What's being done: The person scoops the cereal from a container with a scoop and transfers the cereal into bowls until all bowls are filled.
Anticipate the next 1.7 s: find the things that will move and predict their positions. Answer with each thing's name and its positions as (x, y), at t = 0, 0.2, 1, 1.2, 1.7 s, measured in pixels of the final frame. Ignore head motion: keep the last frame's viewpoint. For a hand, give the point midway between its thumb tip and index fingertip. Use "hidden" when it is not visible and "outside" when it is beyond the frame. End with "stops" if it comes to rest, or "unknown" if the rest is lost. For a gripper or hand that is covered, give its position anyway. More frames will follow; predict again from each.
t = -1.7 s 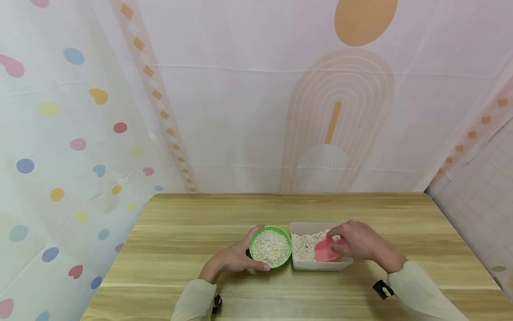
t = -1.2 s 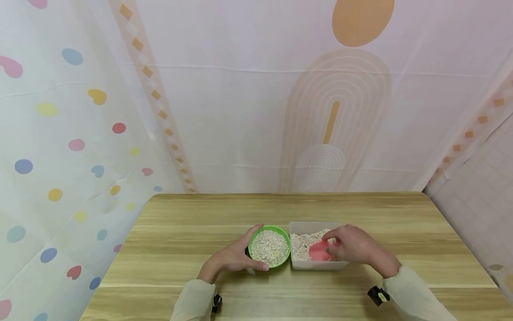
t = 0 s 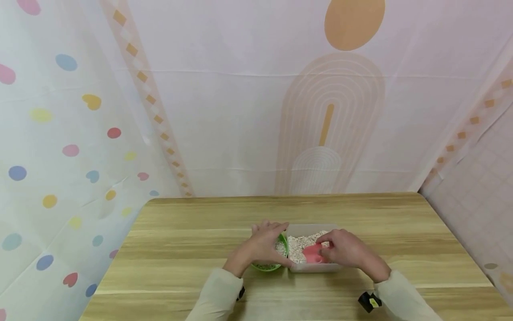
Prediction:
pink plastic scoop: (315, 252) (312, 252) (310, 250) (310, 249) (307, 242)
right hand: (304, 247) (301, 248) (298, 248) (300, 246) (295, 239)

